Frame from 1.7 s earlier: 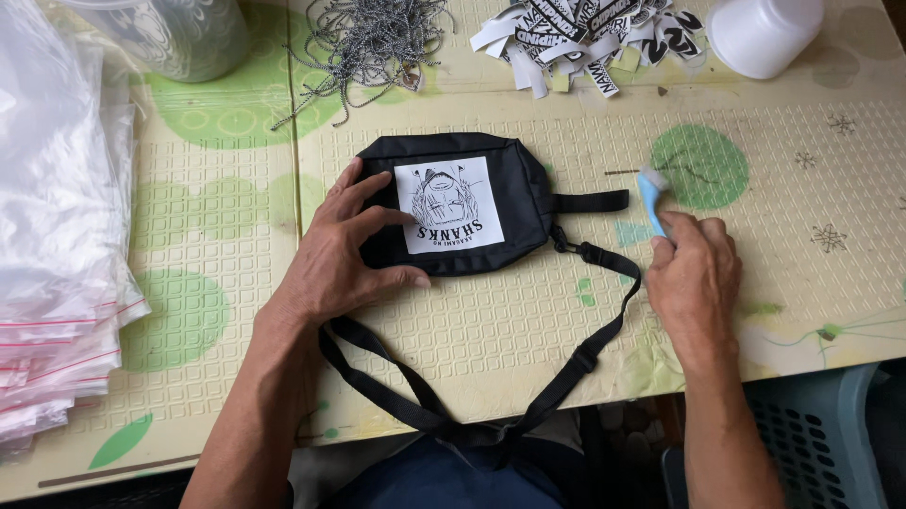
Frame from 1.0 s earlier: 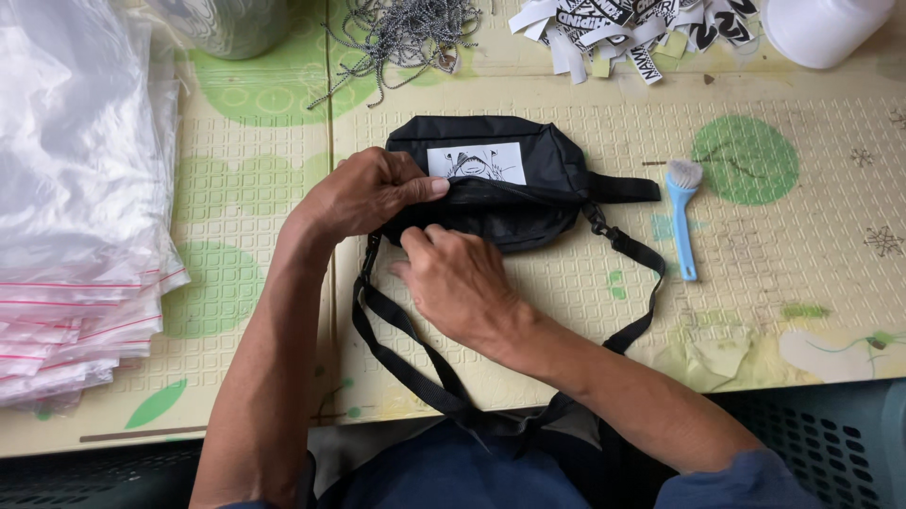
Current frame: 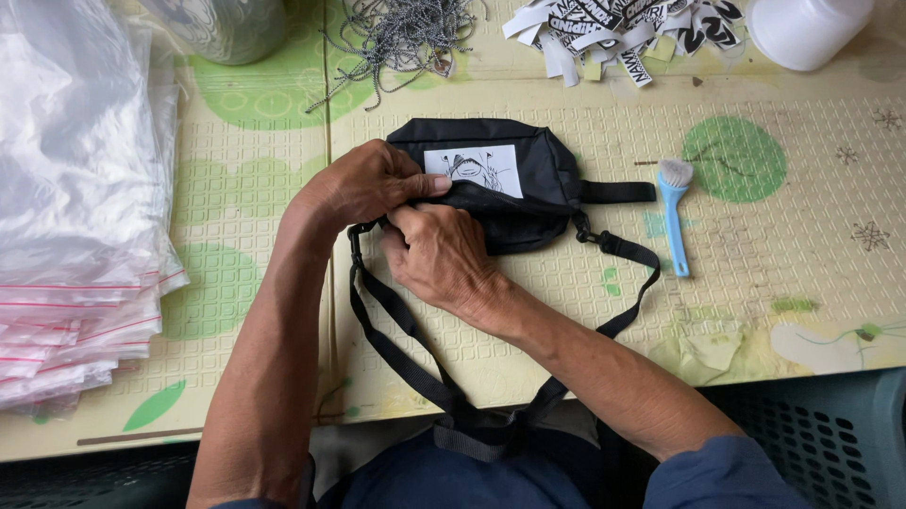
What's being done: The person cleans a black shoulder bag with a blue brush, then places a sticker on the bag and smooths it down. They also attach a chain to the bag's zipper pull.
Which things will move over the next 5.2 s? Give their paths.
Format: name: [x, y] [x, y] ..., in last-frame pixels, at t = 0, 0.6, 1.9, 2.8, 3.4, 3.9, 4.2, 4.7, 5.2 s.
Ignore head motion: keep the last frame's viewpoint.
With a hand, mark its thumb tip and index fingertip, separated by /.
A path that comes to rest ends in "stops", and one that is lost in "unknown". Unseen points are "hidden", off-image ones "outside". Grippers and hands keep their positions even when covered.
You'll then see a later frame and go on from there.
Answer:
left hand: [444, 190]/[419, 209] [457, 242]/[439, 217] [471, 220]/[453, 216] [493, 207]/[482, 195] [487, 215]/[480, 200] [517, 234]/[488, 189] [507, 224]/[486, 184] [517, 230]/[487, 191] [521, 227]/[485, 192]
right hand: [392, 232]/[403, 238] [475, 254]/[472, 260] [546, 192]/[546, 175] [469, 249]/[532, 158] [479, 249]/[526, 166] [533, 191]/[547, 172] [532, 225]/[537, 177] [538, 203]/[547, 176] [548, 193]/[553, 173]

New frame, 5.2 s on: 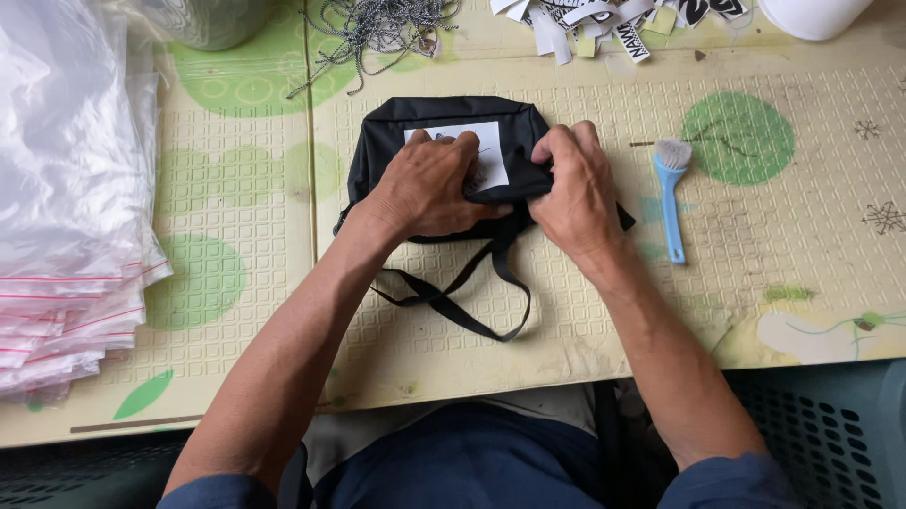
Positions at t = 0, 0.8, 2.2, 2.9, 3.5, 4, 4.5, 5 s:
black shoulder bag with white print: [453, 167] [454, 168] [453, 166] [454, 162] [451, 153] [451, 151] stops
left hand: [505, 215]/[469, 179] [482, 216]/[462, 183] [493, 258]/[500, 260] [474, 255]/[475, 251] [472, 241]/[494, 222] [475, 224]/[483, 221] [465, 248]/[471, 231] [470, 244]/[478, 231]
right hand: [536, 179]/[541, 158] [534, 192]/[538, 157] [531, 202]/[535, 161] [527, 207]/[533, 161] [530, 183]/[539, 154] [510, 198]/[539, 157] [520, 170]/[540, 153] [515, 210]/[533, 162]

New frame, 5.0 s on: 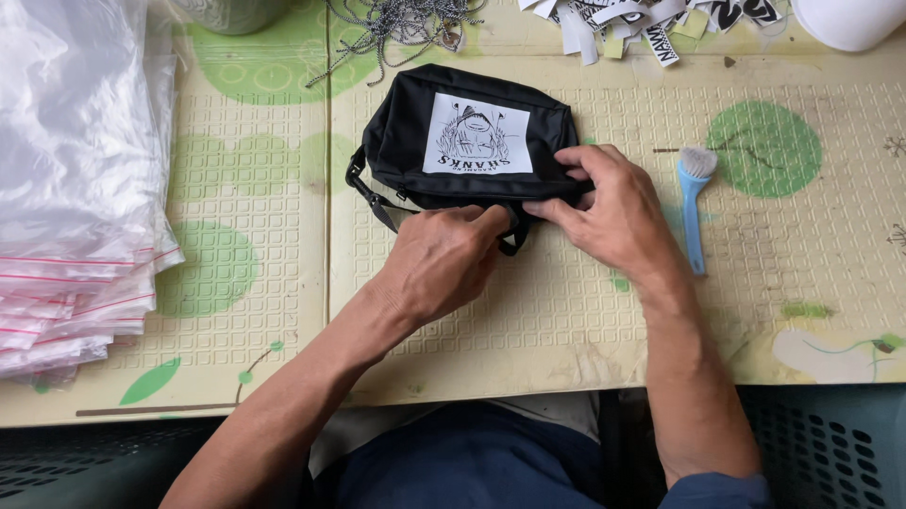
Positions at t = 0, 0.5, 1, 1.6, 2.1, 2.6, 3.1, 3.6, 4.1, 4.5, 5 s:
left hand: [488, 245]/[497, 232] [498, 239]/[509, 220] [509, 227]/[507, 221] [515, 219]/[512, 225] [509, 235]/[515, 211] [525, 239]/[526, 235] [393, 187]/[411, 167] [383, 164]/[391, 168] [385, 164]/[388, 172] [398, 184]/[400, 178] [462, 203]/[461, 205]
right hand: [536, 213]/[557, 164] [553, 198]/[555, 156] [563, 192]/[549, 158] [542, 223]/[541, 173] [546, 217]/[545, 175] [547, 193]/[542, 163] [536, 192]/[547, 151] [401, 214]/[402, 210] [418, 195]/[422, 220] [529, 227]/[529, 190] [545, 204]/[539, 163]

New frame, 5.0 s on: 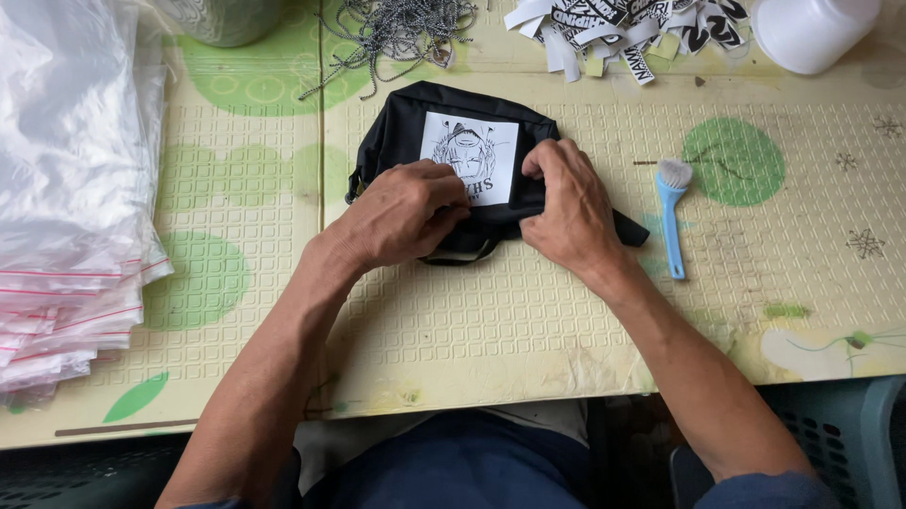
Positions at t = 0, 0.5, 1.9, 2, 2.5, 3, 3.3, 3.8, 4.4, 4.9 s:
left hand: [457, 212]/[455, 214] [460, 196]/[446, 201] [426, 227]/[436, 206] [429, 226]/[439, 207] [432, 210]/[433, 208] [431, 204]/[430, 199] [435, 215]/[434, 204] [435, 208]/[433, 209] [477, 222]/[482, 203] [456, 229]/[457, 226]
right hand: [535, 213]/[530, 173] [535, 217]/[526, 179] [452, 231]/[471, 238] [444, 226]/[470, 234] [460, 219]/[473, 227] [450, 225]/[475, 225] [446, 215]/[458, 213] [510, 232]/[522, 235] [532, 219]/[553, 207] [534, 210]/[552, 213]

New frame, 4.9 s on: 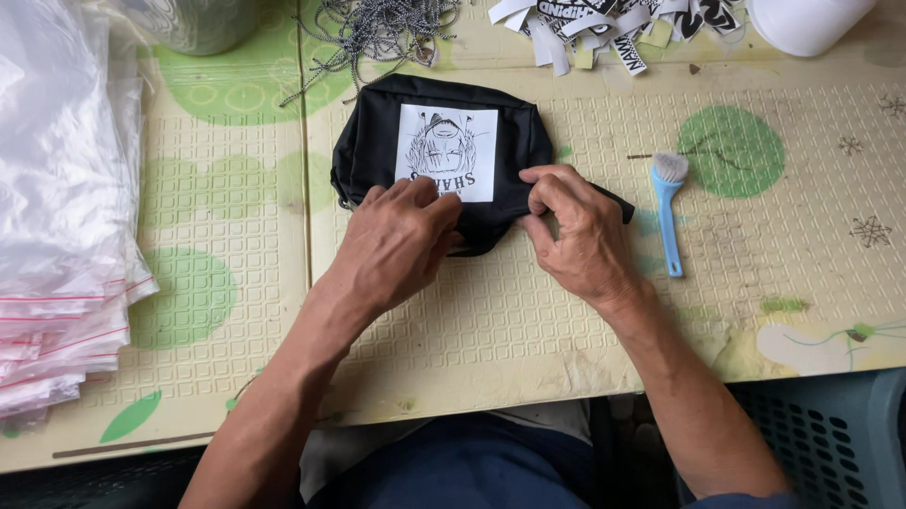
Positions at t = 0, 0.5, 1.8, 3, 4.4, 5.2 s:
left hand: [446, 235]/[446, 232] [448, 238]/[441, 237] [491, 247]/[498, 242] [508, 259]/[519, 257] [461, 226]/[457, 224] [472, 224]/[459, 229]
right hand: [525, 213]/[543, 216] [517, 212]/[526, 199] [527, 218]/[526, 193] [526, 216]/[519, 193] [490, 232]/[493, 185] [519, 199]/[506, 181]

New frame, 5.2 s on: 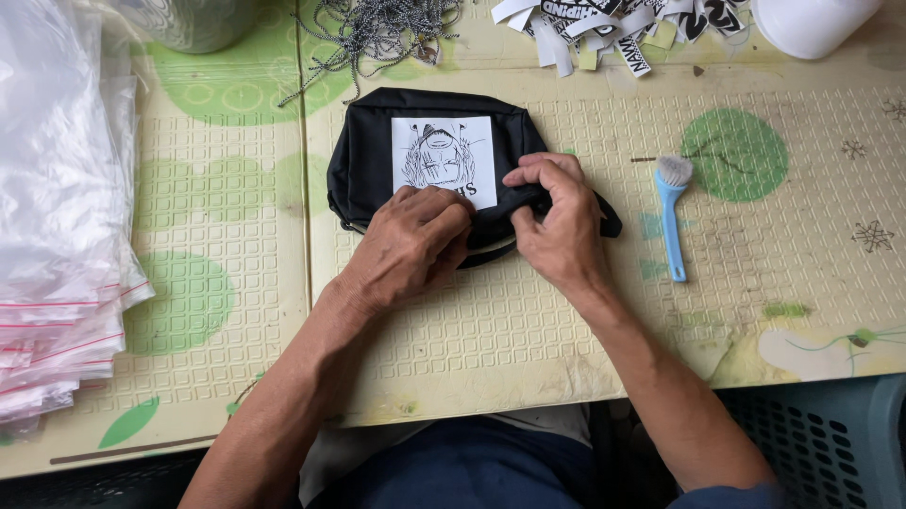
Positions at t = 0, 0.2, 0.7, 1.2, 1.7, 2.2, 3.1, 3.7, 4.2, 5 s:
thin gray chain-like cord: hidden hidden hidden hidden hidden hidden hidden [368, 69] outside [449, 100]
left hand: [474, 228]/[460, 234] [473, 235]/[460, 239] [464, 225]/[454, 228] [465, 225]/[453, 229] [470, 241]/[457, 237] [489, 250]/[485, 202] [359, 85]/[354, 101] [169, 16]/[202, 52] outside/[225, 41] [446, 109]/[412, 86]
right hand: [521, 202]/[508, 184] [525, 208]/[531, 179] [527, 220]/[529, 187] [484, 234]/[507, 234] [536, 238]/[551, 240] [475, 213]/[487, 174] [459, 109]/[457, 99] [368, 72]/[366, 62] outside [486, 86]/[480, 104]

